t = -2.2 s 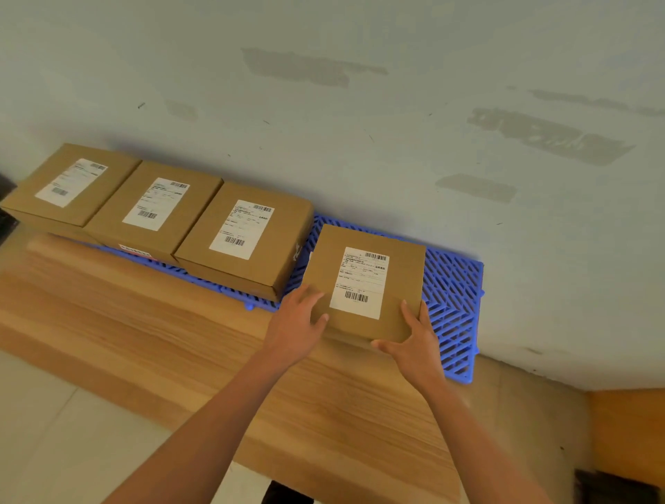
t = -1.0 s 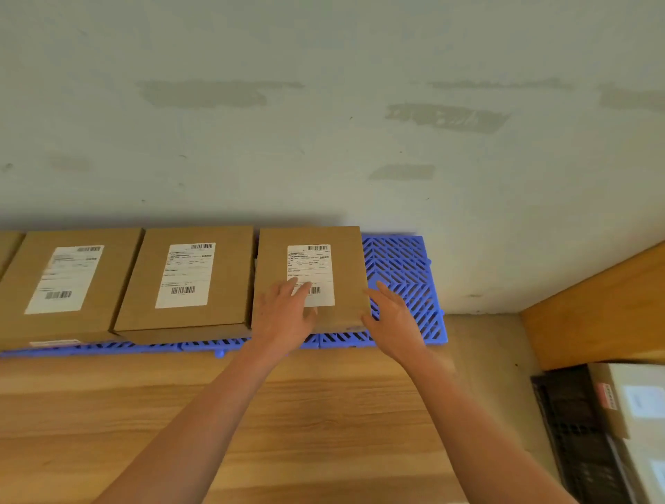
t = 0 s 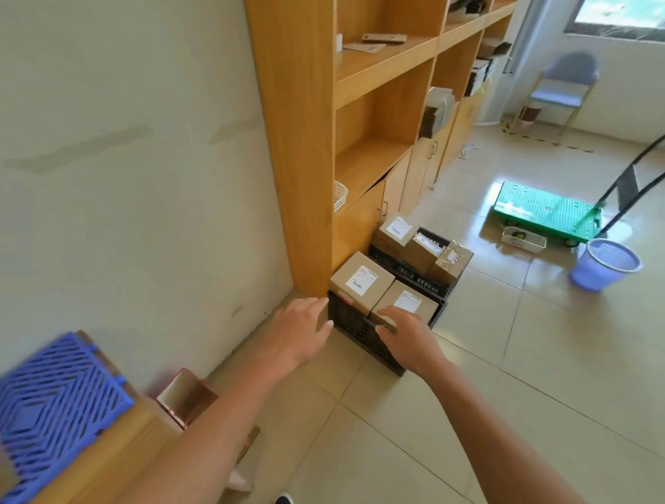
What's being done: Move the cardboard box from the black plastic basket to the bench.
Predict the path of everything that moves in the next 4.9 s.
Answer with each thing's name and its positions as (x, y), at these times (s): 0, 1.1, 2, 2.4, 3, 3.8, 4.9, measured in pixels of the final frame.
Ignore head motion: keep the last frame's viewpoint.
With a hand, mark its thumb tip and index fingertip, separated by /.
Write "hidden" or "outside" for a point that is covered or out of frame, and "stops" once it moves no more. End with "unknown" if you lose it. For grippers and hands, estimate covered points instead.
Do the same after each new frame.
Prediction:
cardboard box with label and red sticker: (362, 282) (362, 282) (362, 282) (365, 284) (377, 273) (328, 270) outside
left hand: (332, 318)/(327, 293) (400, 240)/(398, 232) (358, 268)/(356, 260) (355, 268)/(351, 265) (364, 271)/(362, 257) (325, 284)/(303, 266) outside
right hand: (378, 327)/(376, 311) (424, 257)/(428, 249) (381, 292)/(386, 285) (373, 292)/(384, 283) (377, 282)/(394, 269) (353, 279)/(350, 250) outside

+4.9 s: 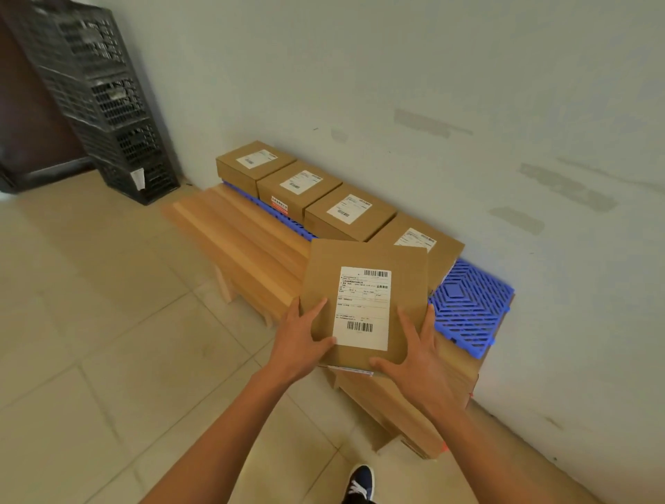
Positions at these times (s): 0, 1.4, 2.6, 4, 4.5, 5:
cardboard box with label and red sticker: (364, 303) (487, 309) (487, 293) hidden hidden hidden
left hand: (335, 338)/(322, 296) (455, 294)/(458, 278) (478, 303)/(484, 295) outside outside outside
right hand: (369, 359)/(404, 304) (489, 345)/(518, 316) (508, 340)/(523, 327) outside outside outside

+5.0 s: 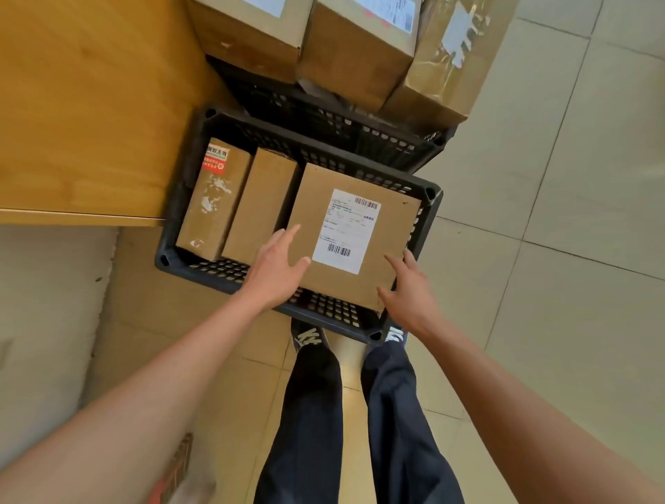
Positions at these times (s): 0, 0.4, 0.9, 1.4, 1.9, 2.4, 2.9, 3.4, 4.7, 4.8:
cardboard box with label and small holes: (349, 234) (349, 234) (336, 230) (217, 241) hidden hidden hidden hidden hidden hidden
left hand: (309, 258)/(297, 220) (310, 245)/(300, 212) (297, 261)/(283, 221) (183, 390)/(39, 275) unknown
right hand: (379, 287)/(386, 250) (368, 262)/(384, 232) (355, 264)/(384, 225) (338, 372)/(356, 217) unknown

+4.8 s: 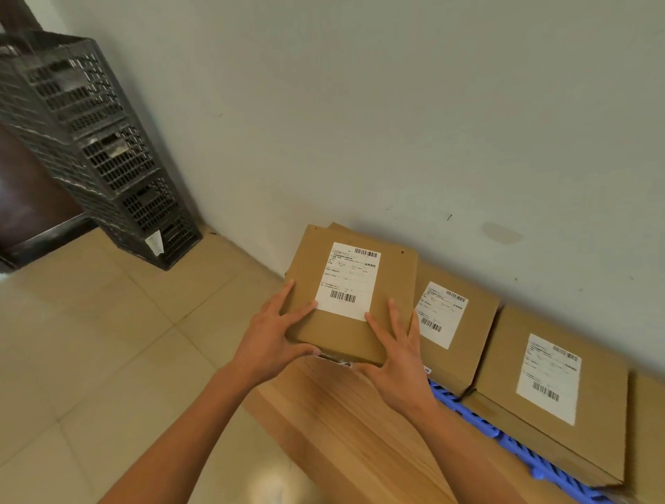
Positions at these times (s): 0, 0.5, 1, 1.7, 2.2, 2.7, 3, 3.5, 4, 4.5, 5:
cardboard box with label and small holes: (350, 291) (350, 246) (350, 248) (344, 246) stops
left hand: (319, 351)/(315, 299) (312, 277)/(318, 242) (316, 268)/(323, 243) (505, 423)/(525, 400) outside unknown
right hand: (355, 365)/(370, 310) (339, 294)/(357, 256) (332, 283)/(359, 256) (545, 488)/(565, 463) unknown

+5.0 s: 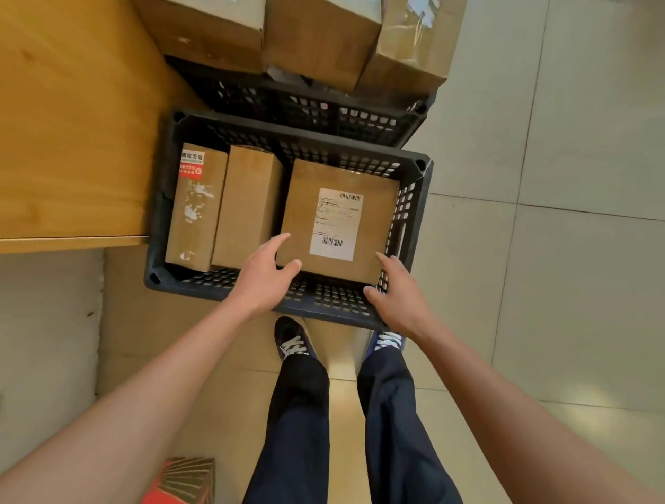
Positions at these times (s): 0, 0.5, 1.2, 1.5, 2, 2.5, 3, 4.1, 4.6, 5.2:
cardboard box with label and taped corners: (339, 222) (339, 221) (339, 227) (309, 246) hidden hidden hidden hidden hidden hidden
left hand: (299, 259)/(288, 228) (307, 237)/(297, 210) (309, 270)/(287, 213) (261, 340)/(207, 245) unknown
right hand: (364, 288)/(378, 250) (350, 254)/(366, 221) (350, 280)/(380, 234) (364, 348)/(397, 256) unknown

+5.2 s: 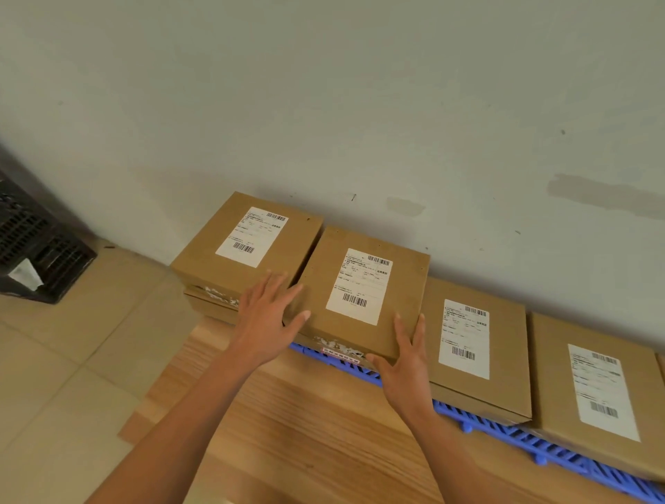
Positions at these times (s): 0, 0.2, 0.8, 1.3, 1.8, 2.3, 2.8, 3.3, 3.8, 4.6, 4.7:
left hand: (307, 310)/(301, 280) (305, 319)/(298, 288) (319, 325)/(316, 298) (584, 484)/(575, 440) outside outside outside outside outside outside outside
right hand: (369, 357)/(399, 312) (364, 349)/(390, 306) (387, 349)/(402, 323) outside outside outside unknown

